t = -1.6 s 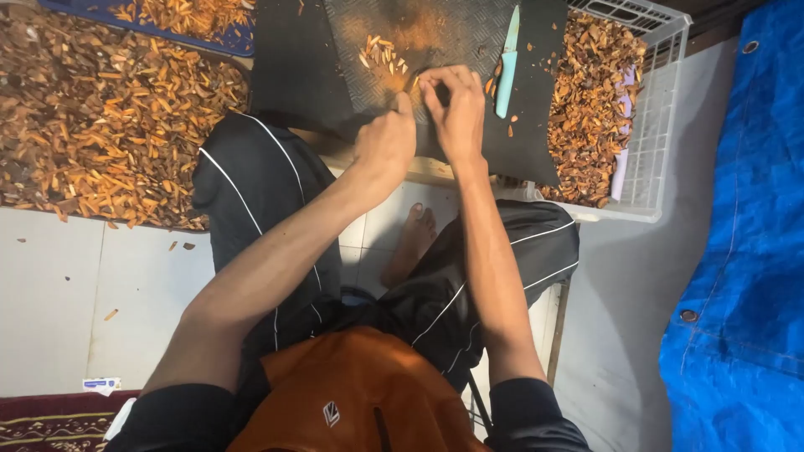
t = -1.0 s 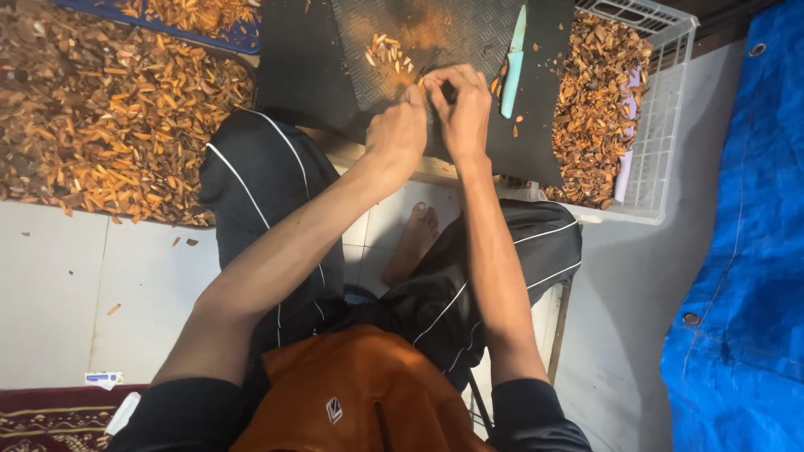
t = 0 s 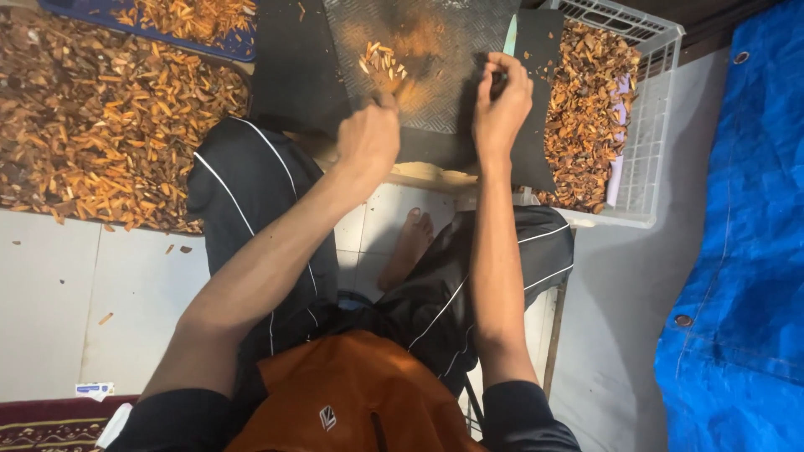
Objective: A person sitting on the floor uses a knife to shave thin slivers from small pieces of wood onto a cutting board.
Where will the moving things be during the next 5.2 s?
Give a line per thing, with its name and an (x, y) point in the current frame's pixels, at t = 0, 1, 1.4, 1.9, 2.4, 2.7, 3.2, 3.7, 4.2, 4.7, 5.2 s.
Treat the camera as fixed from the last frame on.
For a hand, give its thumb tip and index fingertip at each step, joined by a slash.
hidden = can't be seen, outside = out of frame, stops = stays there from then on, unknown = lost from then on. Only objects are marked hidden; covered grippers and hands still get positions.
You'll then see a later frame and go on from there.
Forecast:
green-handled knife: (388, 99) (399, 91) (428, 98) (400, 93) (426, 106) (424, 89) (478, 98) stops
left hand: (385, 109)/(377, 96) (404, 111)/(388, 94) (416, 123)/(427, 105) (408, 110)/(395, 78) (414, 113)/(424, 116) (428, 120)/(432, 89) (415, 106)/(409, 89) (395, 87)/(358, 40) (358, 64)/(358, 67) (384, 76)/(373, 27) (379, 81)/(391, 64)
right hand: (493, 76)/(489, 60) (457, 80)/(454, 57) (518, 83)/(518, 47) (492, 70)/(486, 57) (445, 62)/(450, 86) (438, 78)/(430, 81) (494, 61)/(495, 64) (407, 97)/(389, 57) (410, 98)/(392, 44) (404, 84)/(394, 44) (432, 82)/(426, 45)

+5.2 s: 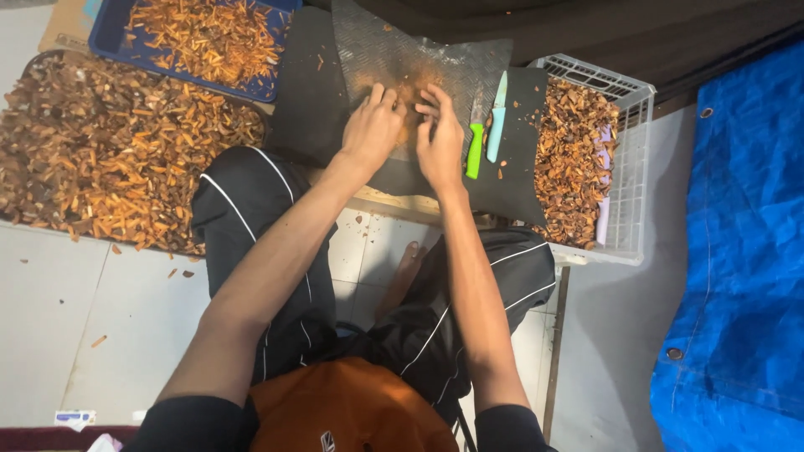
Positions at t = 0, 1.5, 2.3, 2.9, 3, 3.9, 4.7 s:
small pile of wood slivers: (401, 107) (363, 98) (334, 77) outside outside hidden hidden
left hand: (385, 120)/(396, 105) (341, 104)/(357, 108) (316, 83)/(319, 79) outside outside (143, 175)/(144, 138) (179, 198)/(147, 175)
right hand: (433, 119)/(427, 89) (383, 115)/(373, 99) (355, 83)/(356, 85) outside outside (152, 131)/(153, 123) (183, 152)/(179, 166)

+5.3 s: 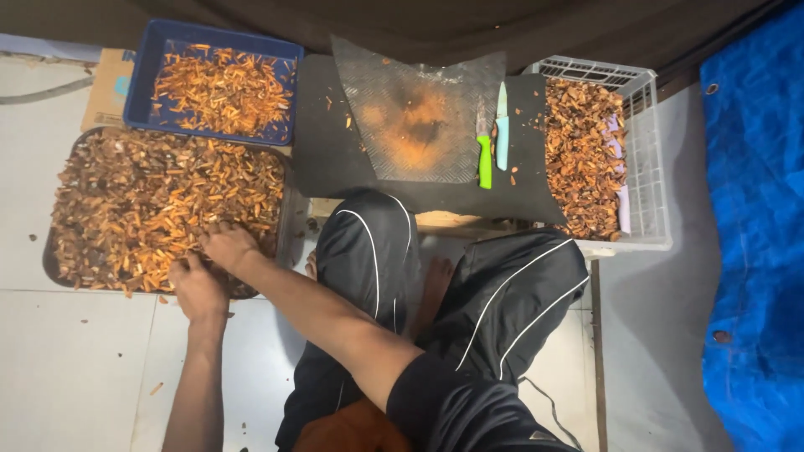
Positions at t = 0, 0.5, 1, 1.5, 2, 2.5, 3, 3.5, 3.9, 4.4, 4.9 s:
green-handled knife: (484, 142) (484, 142) (484, 142) (493, 146) (501, 150) (493, 127) (435, 83) (423, 137) (426, 144) (424, 128) (429, 127)
handful of wood chips: (199, 255) (187, 247) (178, 170) (462, 106) (484, 134) (481, 130) (479, 127) (486, 131) (491, 135) (498, 139) (498, 139)
left hand: (213, 265)/(192, 253) (193, 244)/(197, 243) (177, 167)/(188, 179) (451, 119)/(457, 123) (472, 120)/(467, 124) (486, 110)/(480, 127) (431, 86)/(432, 94) (427, 141)/(412, 133) (428, 152)/(414, 141) (418, 150)/(407, 130) (422, 144)/(414, 130)
right hand: (211, 244)/(200, 236) (192, 240)/(186, 235) (190, 171)/(181, 166) (463, 116)/(460, 105) (486, 150)/(507, 152) (490, 115)/(475, 117) (461, 132)/(471, 125) (454, 131)/(458, 129) (456, 119)/(459, 123) (435, 125)/(440, 113) (435, 125)/(442, 115)

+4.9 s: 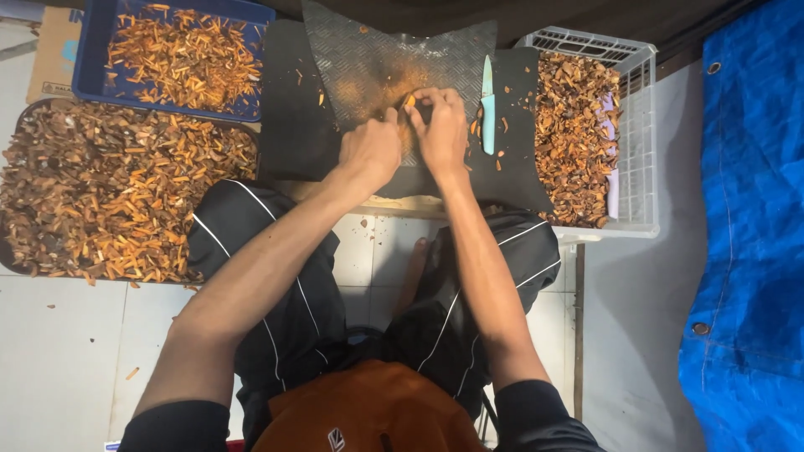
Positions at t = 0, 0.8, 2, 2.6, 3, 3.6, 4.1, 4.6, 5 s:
green-handled knife: (394, 116) (394, 120) (392, 117) (392, 115) (382, 129) (389, 121) (404, 126) (403, 127) (395, 124)
small brown wood piece: hidden hidden hidden hidden hidden hidden (452, 98) (451, 100) (408, 111)
left hand: (392, 132)/(385, 116) (390, 141)/(383, 121) (385, 136)/(384, 127) (383, 131)/(385, 130) (375, 145)/(368, 146) (399, 146)/(379, 124) (406, 146)/(391, 124) (406, 147)/(389, 122) (399, 144)/(384, 121)
right hand: (409, 110)/(416, 99) (411, 110)/(414, 104) (405, 108)/(411, 104) (410, 106)/(410, 104) (406, 107)/(410, 105) (450, 116)/(450, 104) (457, 128)/(463, 119) (448, 106)/(457, 94) (408, 123)/(414, 105)

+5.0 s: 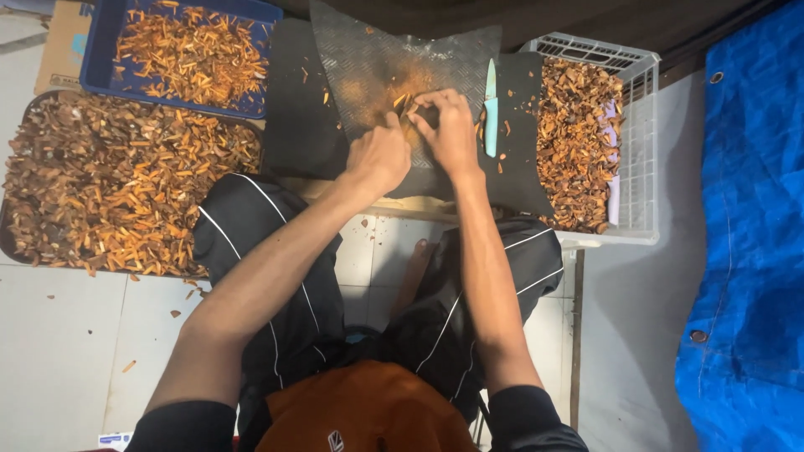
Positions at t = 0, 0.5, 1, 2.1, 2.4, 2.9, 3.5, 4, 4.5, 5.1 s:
left hand: (401, 142)/(387, 119) (401, 141)/(389, 126) (390, 139)/(384, 139) (398, 142)/(392, 144) (388, 153)/(383, 154) (386, 140)/(379, 152) (389, 136)/(383, 146) (396, 137)/(388, 151) (400, 140)/(392, 145) (397, 143)/(401, 151)
right hand: (411, 122)/(417, 104) (416, 120)/(422, 110) (415, 120)/(419, 116) (415, 119)/(417, 120) (415, 118)/(417, 120) (416, 121)/(418, 116) (417, 123)/(422, 113) (418, 124)/(422, 116) (418, 119)/(420, 119) (419, 119)/(419, 125)

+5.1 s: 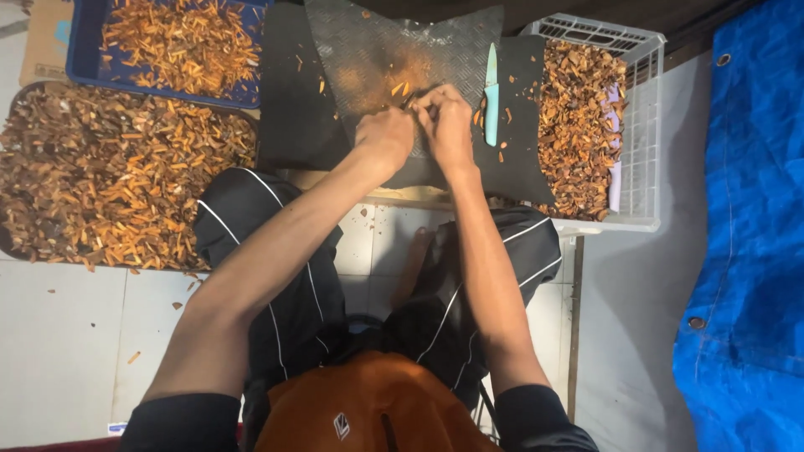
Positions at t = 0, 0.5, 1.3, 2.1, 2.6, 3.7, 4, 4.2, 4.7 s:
green-handled knife: (403, 110) (403, 111) (397, 118) (386, 123) (383, 116) (402, 118) (405, 114) (404, 112) (390, 125)
left hand: (395, 130)/(399, 138) (395, 132)/(397, 139) (386, 144)/(389, 139) (389, 138)/(375, 130) (384, 141)/(377, 122) (387, 141)/(394, 133) (395, 138)/(395, 128) (391, 135)/(393, 132) (377, 146)/(380, 137)

